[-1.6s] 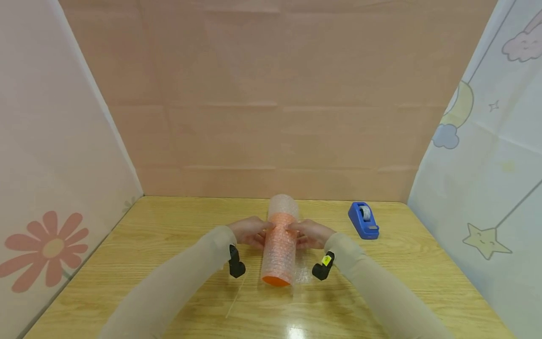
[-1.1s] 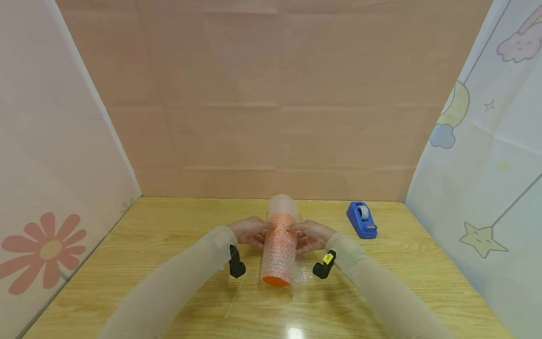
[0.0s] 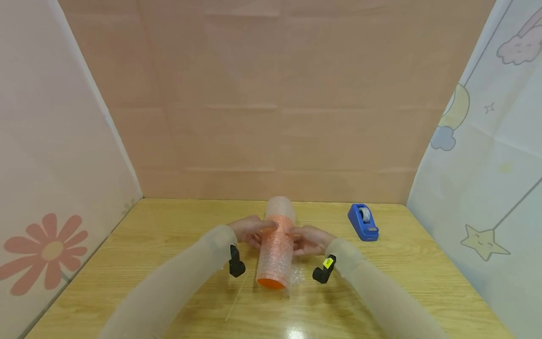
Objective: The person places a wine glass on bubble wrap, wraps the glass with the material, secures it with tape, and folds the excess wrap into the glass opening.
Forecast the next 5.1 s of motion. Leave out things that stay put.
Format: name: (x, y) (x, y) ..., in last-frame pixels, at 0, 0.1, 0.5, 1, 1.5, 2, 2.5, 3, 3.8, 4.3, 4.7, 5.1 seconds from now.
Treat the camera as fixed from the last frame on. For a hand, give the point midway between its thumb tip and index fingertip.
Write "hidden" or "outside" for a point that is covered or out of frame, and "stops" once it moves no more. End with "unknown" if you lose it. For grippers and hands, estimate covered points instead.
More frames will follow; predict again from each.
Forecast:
orange wine glass: (275, 252) (275, 252) (276, 252) (275, 252) (276, 252) (286, 253) (292, 252) (289, 252) stops
bubble wrap sheet: (278, 247) (278, 247) (278, 247) (278, 247) (278, 246) (287, 246) (293, 245) (290, 245) (289, 246) (288, 246) stops
left hand: (277, 231) (278, 234) (279, 235) (279, 235) (279, 236) (286, 237) (290, 239) (288, 231) stops
right hand: (290, 235) (290, 235) (290, 237) (291, 235) (290, 236) (296, 237) (299, 235) (298, 231) (309, 232) (301, 237) stops

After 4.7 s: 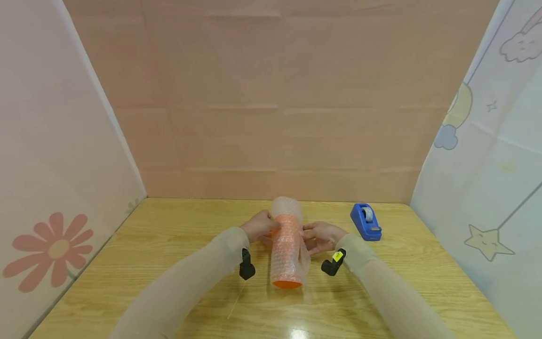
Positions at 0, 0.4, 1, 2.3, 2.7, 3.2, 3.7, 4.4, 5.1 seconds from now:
left hand: (282, 227) (286, 227) (285, 228) (285, 226) (286, 231) (288, 233) stops

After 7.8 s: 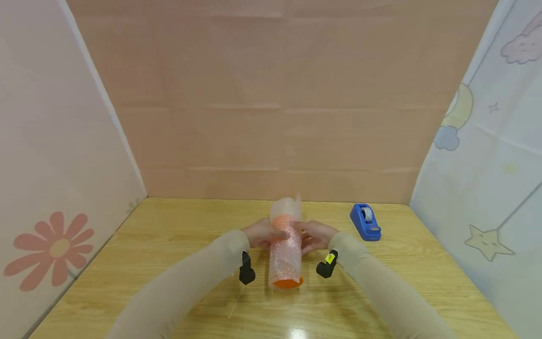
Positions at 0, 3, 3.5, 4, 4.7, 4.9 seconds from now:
right hand: (297, 230) (380, 223) unknown

